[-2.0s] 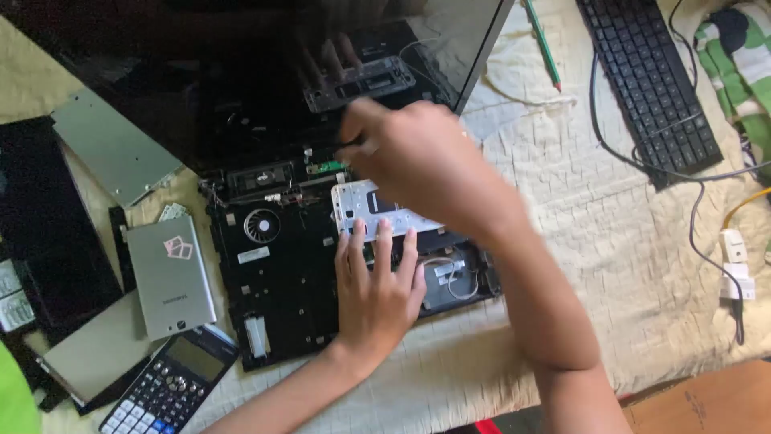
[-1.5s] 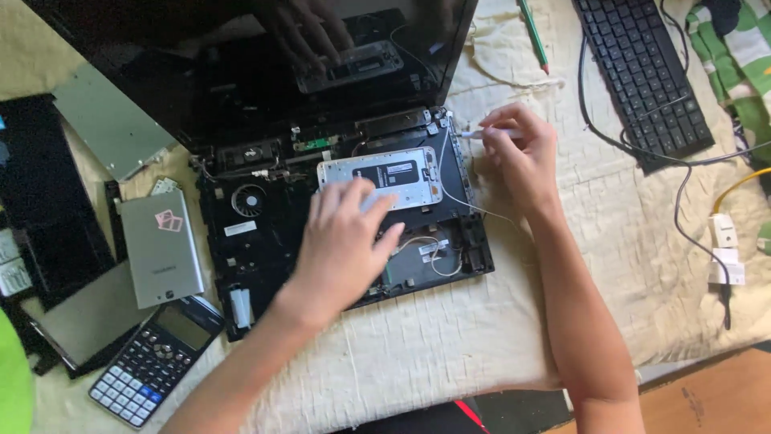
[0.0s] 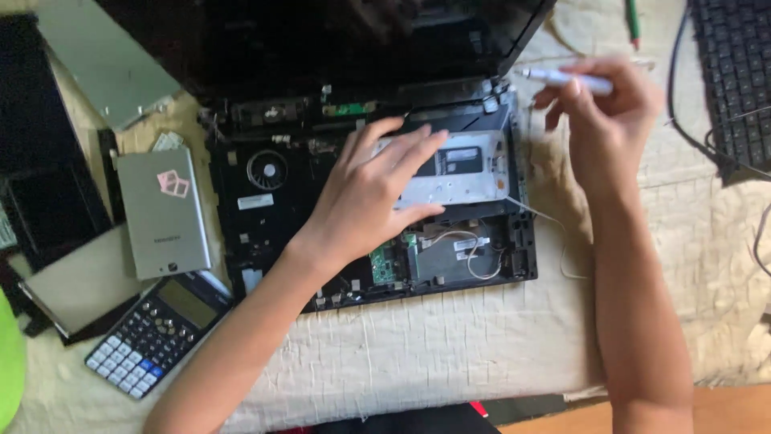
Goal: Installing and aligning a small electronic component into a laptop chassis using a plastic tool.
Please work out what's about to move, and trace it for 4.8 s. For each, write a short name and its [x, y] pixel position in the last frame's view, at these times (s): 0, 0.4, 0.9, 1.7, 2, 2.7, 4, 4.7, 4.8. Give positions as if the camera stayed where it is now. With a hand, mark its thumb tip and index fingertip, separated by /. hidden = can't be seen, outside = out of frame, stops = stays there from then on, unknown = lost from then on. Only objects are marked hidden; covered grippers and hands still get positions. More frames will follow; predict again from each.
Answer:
white pen-shaped plastic tool: [569, 80] [519, 79] stops
left hand: [436, 212]/[442, 134] [445, 210]/[422, 112] [443, 206]/[416, 107] [332, 126]/[337, 118] [342, 118]/[344, 115] [425, 164]/[416, 148] [426, 169]/[420, 155] stops
right hand: [565, 83]/[565, 75] [513, 74]/[511, 76] [504, 71]/[507, 74] [522, 63]/[519, 80] [528, 57]/[516, 82] [518, 60]/[518, 80] [507, 68]/[508, 83] [510, 65]/[511, 85] [513, 61]/[510, 82]

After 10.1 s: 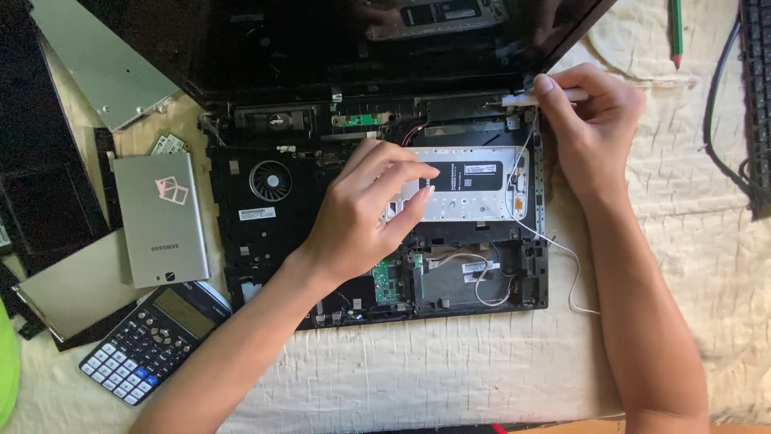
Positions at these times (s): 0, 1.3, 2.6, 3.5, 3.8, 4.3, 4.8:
white pen-shaped plastic tool: [543, 98] [541, 97] [483, 160] [477, 155] stops
left hand: [431, 191]/[433, 176] [431, 189]/[432, 177] [432, 178]/[425, 175] [419, 168]/[433, 162] stops
right hand: [541, 75]/[542, 99] [539, 75]/[541, 101] [478, 148]/[477, 160] [473, 146]/[468, 153] [479, 147]/[471, 152] [464, 168]/[464, 155] [465, 166]/[463, 155]

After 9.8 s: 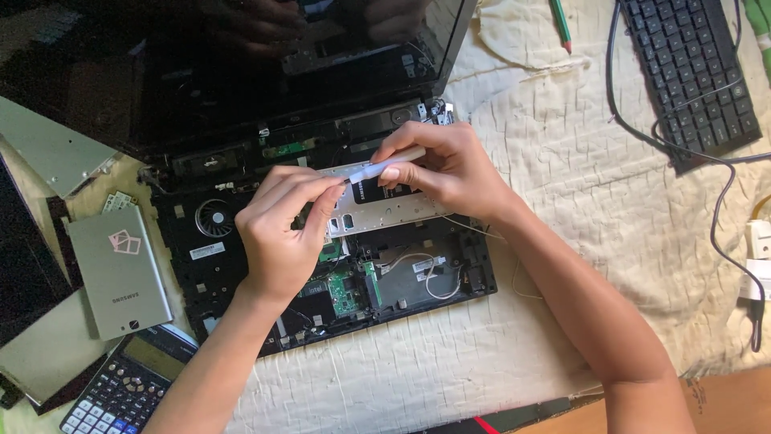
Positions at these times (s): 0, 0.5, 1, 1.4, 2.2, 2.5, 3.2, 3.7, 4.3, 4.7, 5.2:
left hand: [337, 182]/[344, 181] [306, 182]/[318, 205] [328, 177]/[330, 180] [333, 179]/[340, 176] [333, 178]/[338, 176] [332, 177]/[336, 176] [332, 177]/[337, 175] [334, 178]/[337, 176] [337, 179]/[341, 177] [335, 179]/[340, 180] [346, 185]/[345, 187]

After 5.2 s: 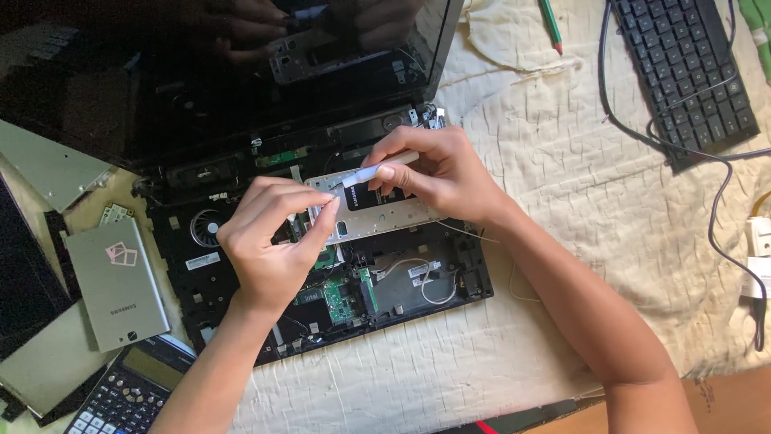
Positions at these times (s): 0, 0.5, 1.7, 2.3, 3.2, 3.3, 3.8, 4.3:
left hand: [336, 193]/[334, 195] [321, 189]/[331, 198] [324, 186]/[325, 186] [329, 189]/[328, 187] [321, 188]/[326, 191] [313, 188]/[323, 195] [325, 190]/[334, 194] [327, 188]/[335, 190]

